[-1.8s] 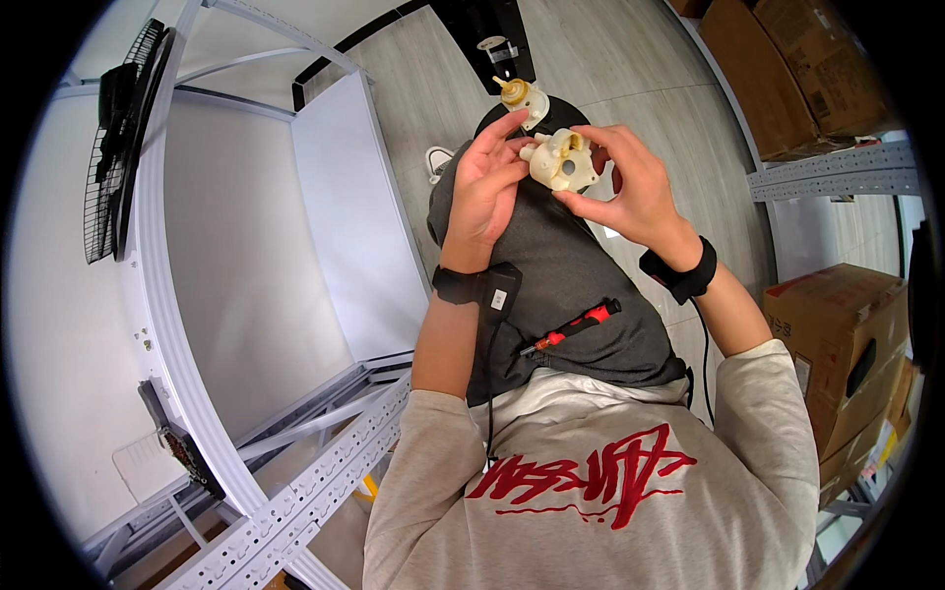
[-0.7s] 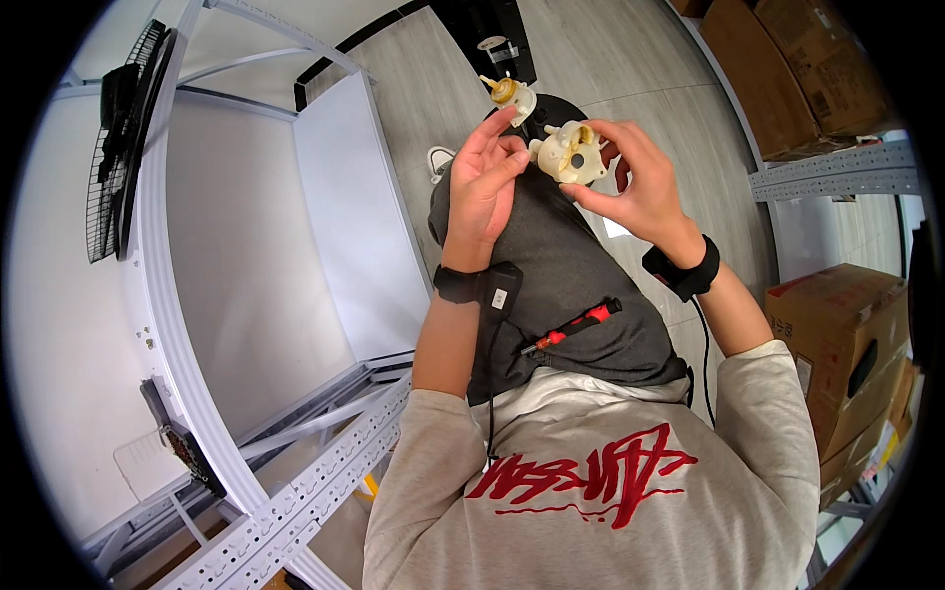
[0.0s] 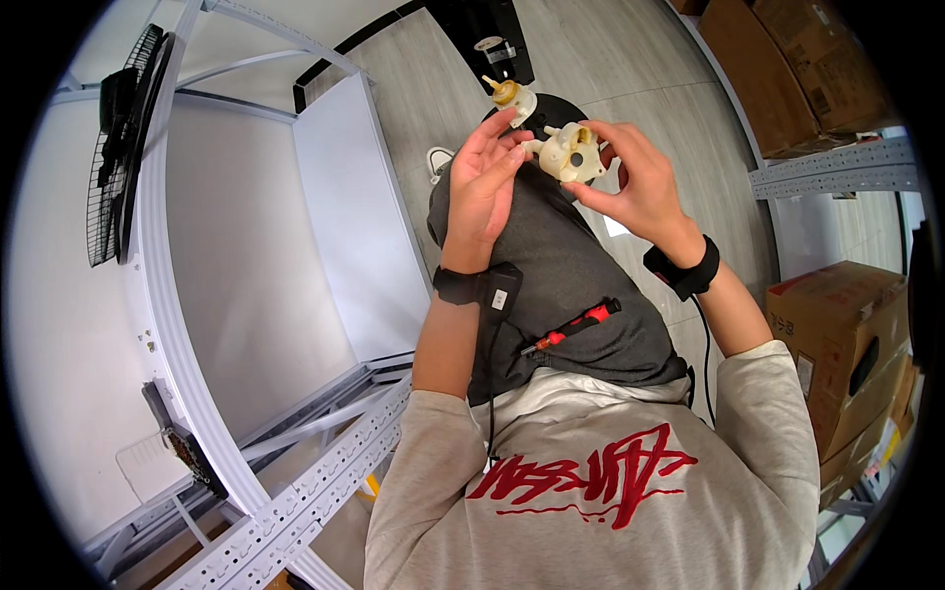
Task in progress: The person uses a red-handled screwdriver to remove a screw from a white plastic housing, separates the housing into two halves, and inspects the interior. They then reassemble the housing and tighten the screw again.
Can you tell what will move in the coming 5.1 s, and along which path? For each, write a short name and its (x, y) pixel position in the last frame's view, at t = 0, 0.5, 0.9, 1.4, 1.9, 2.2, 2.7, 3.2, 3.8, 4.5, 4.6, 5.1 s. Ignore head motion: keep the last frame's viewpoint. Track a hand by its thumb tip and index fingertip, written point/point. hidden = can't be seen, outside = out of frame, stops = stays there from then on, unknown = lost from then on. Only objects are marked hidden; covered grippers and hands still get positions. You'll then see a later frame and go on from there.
white plastic gearbox housing: (569, 153) (564, 169) (571, 152) (573, 153) (560, 174) (564, 164) (569, 156) (560, 175) (571, 158) stops
right hand: (576, 184)/(586, 124) (573, 199)/(579, 137) (577, 184)/(589, 126) (578, 183)/(592, 126) (568, 203)/(576, 141) (570, 195)/(582, 133) (572, 188)/(588, 129) (567, 204)/(578, 142) (573, 190)/(588, 131) stops

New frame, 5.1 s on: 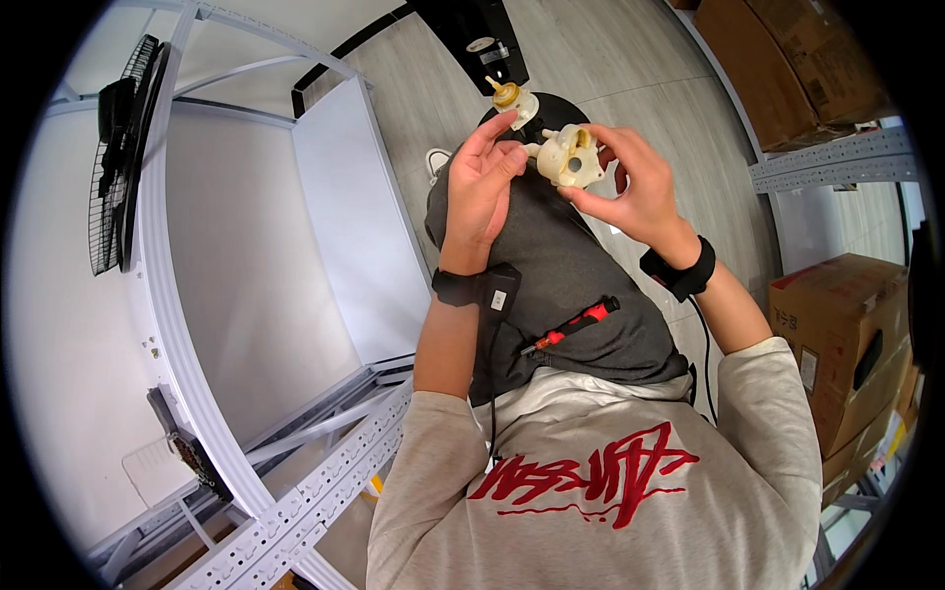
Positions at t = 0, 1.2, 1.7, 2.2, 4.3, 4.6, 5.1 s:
right hand: (572, 187)/(585, 130) (572, 181)/(587, 124) (570, 183)/(585, 125) (575, 180)/(587, 119) (566, 189)/(571, 117) (562, 199)/(574, 130) (559, 198)/(578, 130)

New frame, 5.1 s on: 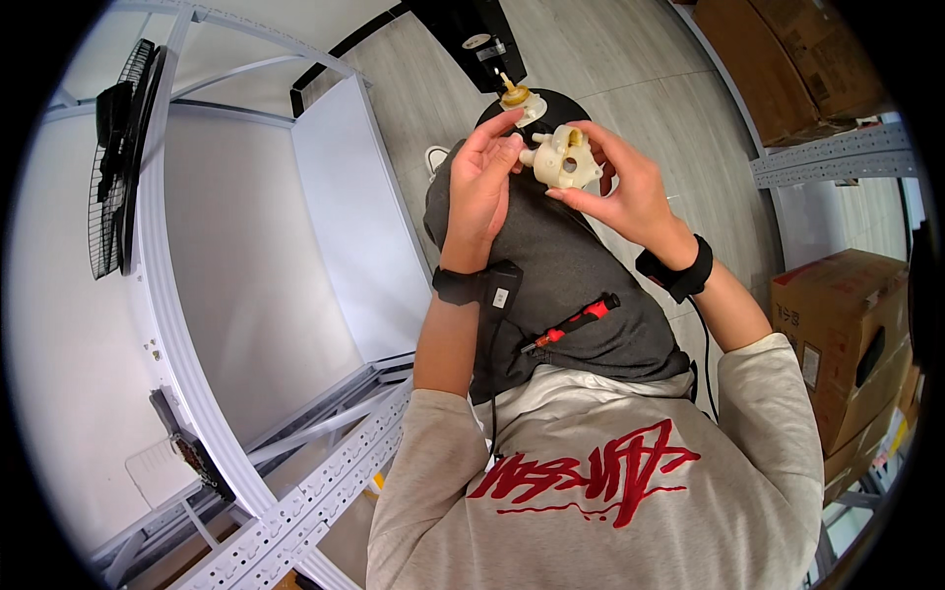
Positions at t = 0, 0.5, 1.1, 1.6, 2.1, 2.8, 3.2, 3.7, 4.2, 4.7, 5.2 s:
white housing cover with gear and black knob: (523, 105) (513, 100) (519, 103) (517, 103) (520, 104) (518, 103) (526, 104) (526, 102) (521, 101) (543, 113) (550, 102)
left hand: (516, 143)/(516, 112) (518, 147)/(505, 107) (514, 149)/(509, 110) (515, 149)/(506, 108) (517, 147)/(511, 108) (523, 148)/(512, 108) (520, 149)/(520, 109) (530, 162)/(524, 112) stops
right hand: (557, 195)/(575, 126) (561, 196)/(577, 128) (562, 185)/(583, 121) (564, 193)/(582, 124) (564, 185)/(583, 123) (563, 201)/(577, 132) (560, 188)/(580, 123) (551, 183)/(568, 119) (588, 122)/(581, 96) (555, 127)/(535, 116) (573, 102)/(557, 100)

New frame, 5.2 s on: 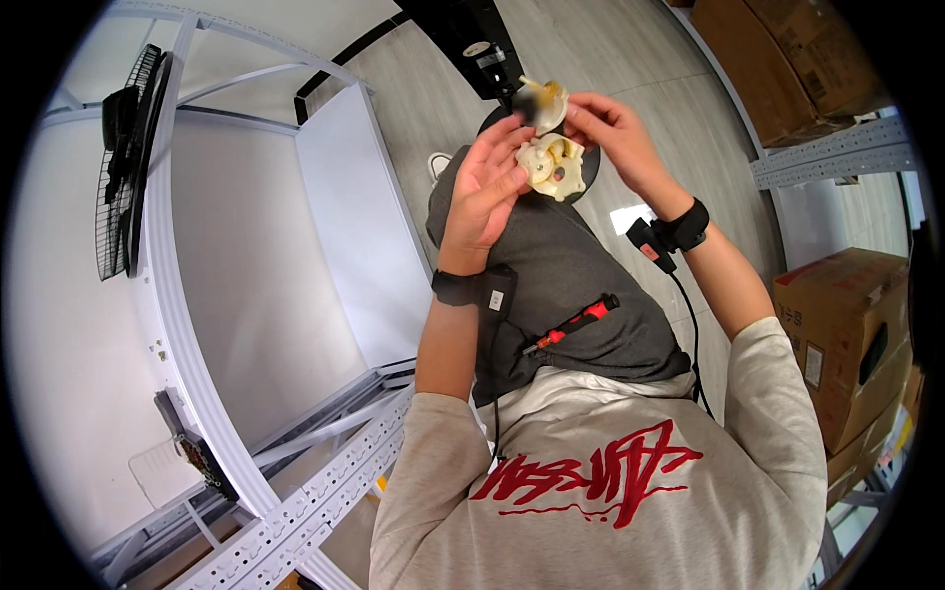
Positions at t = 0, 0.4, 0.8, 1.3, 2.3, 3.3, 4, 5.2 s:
white plastic gearbox housing: (551, 167) (532, 141) (525, 138) (525, 136) (524, 142) (536, 150) stops
white housing cover with gear and black knob: (548, 108) (578, 106) (565, 134) (559, 139) (551, 140) (561, 149) stops
left hand: (522, 168)/(517, 119) (512, 156)/(501, 110) (507, 154)/(494, 112) (507, 154)/(496, 112) (524, 163)/(506, 113) (540, 175)/(525, 122) (536, 168)/(522, 118) (536, 167)/(517, 114)
right hand: (571, 107)/(555, 105) (595, 110)/(589, 101) (581, 137)/(578, 126) (576, 139)/(580, 128) (569, 139)/(571, 126) (580, 149)/(579, 137) (574, 149)/(576, 131) (594, 155)/(604, 133)

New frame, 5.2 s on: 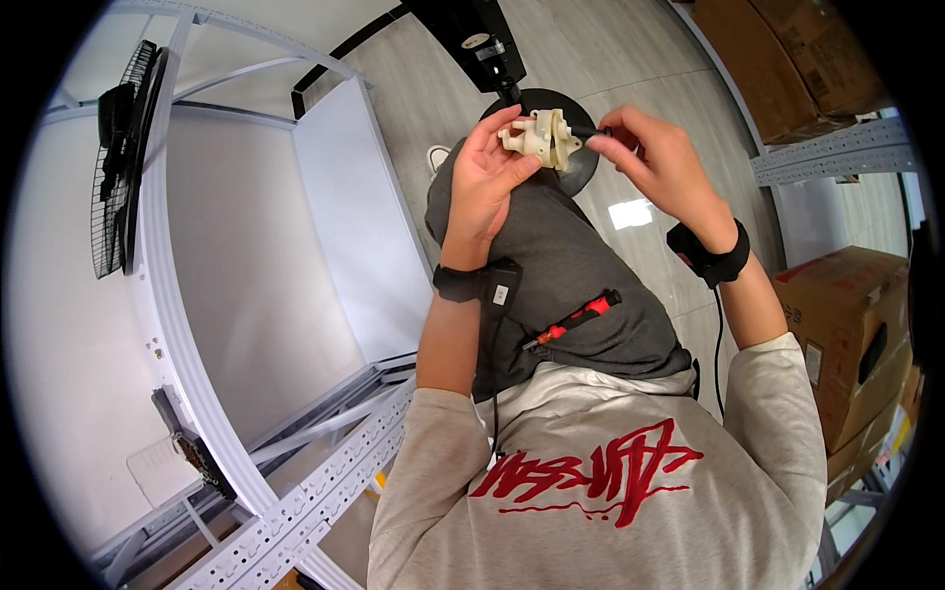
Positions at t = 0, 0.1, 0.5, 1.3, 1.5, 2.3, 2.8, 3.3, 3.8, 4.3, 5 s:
white housing cover with gear and black knob: (563, 139) (563, 140) (560, 138) (559, 141) (559, 140) (564, 143) (562, 141) (560, 141) (557, 136) (542, 147) (551, 159)
left hand: (537, 159)/(517, 106) (538, 160)/(518, 106) (534, 159)/(516, 106) (529, 156)/(514, 106) (529, 155)/(514, 106) (530, 156)/(515, 108) (531, 156)/(516, 107) (535, 154)/(521, 107) (534, 148)/(516, 104) (523, 157)/(516, 115) (546, 174)/(540, 119)
right hand: (595, 148)/(606, 125) (595, 149)/(604, 131) (587, 165)/(589, 105) (568, 168)/(570, 113) (572, 168)/(570, 113) (573, 169)/(571, 116) (570, 166)/(572, 114) (561, 166)/(568, 114) (557, 159)/(565, 109) (562, 165)/(554, 111) (573, 158)/(560, 139)

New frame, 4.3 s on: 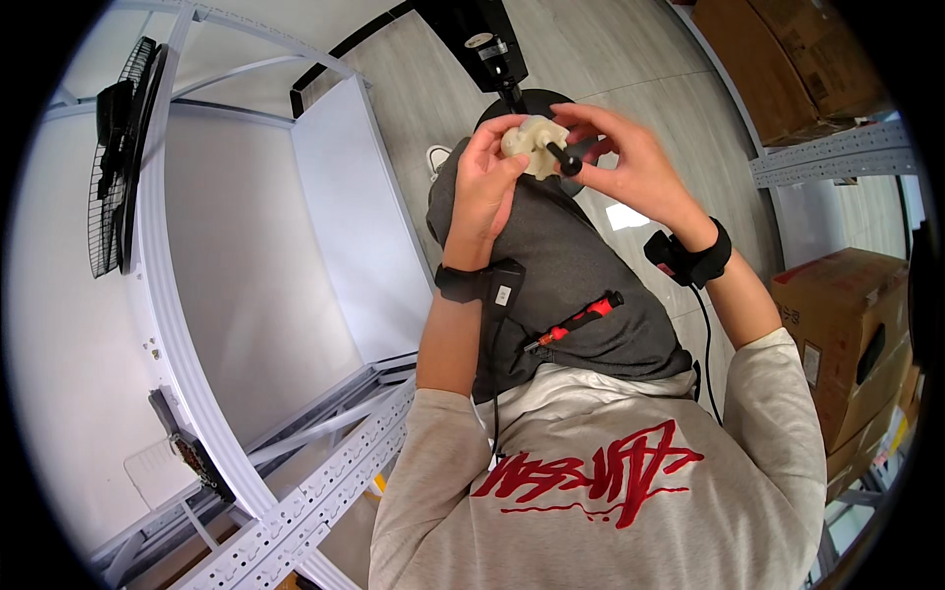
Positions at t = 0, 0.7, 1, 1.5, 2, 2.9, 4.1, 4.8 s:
white plastic gearbox housing: (526, 145) (536, 150) (546, 153) (551, 161) (551, 152) (552, 150) (548, 144) (440, 174)
white housing cover with gear and black knob: (545, 147) (554, 159) (565, 157) (574, 162) (575, 154) (574, 152) (572, 143) (464, 163)
left hand: (525, 157)/(518, 115) (548, 174)/(543, 119) (512, 135)/(532, 109) (523, 146)/(533, 128) (522, 147)/(525, 130) (522, 150)/(524, 124) (518, 147)/(519, 135) (399, 161)/(417, 146)
right hand: (565, 166)/(558, 111) (576, 159)/(563, 140) (588, 156)/(572, 141) (596, 150)/(576, 140) (601, 142)/(576, 130) (601, 137)/(579, 130) (603, 125)/(574, 120) (483, 142)/(460, 140)

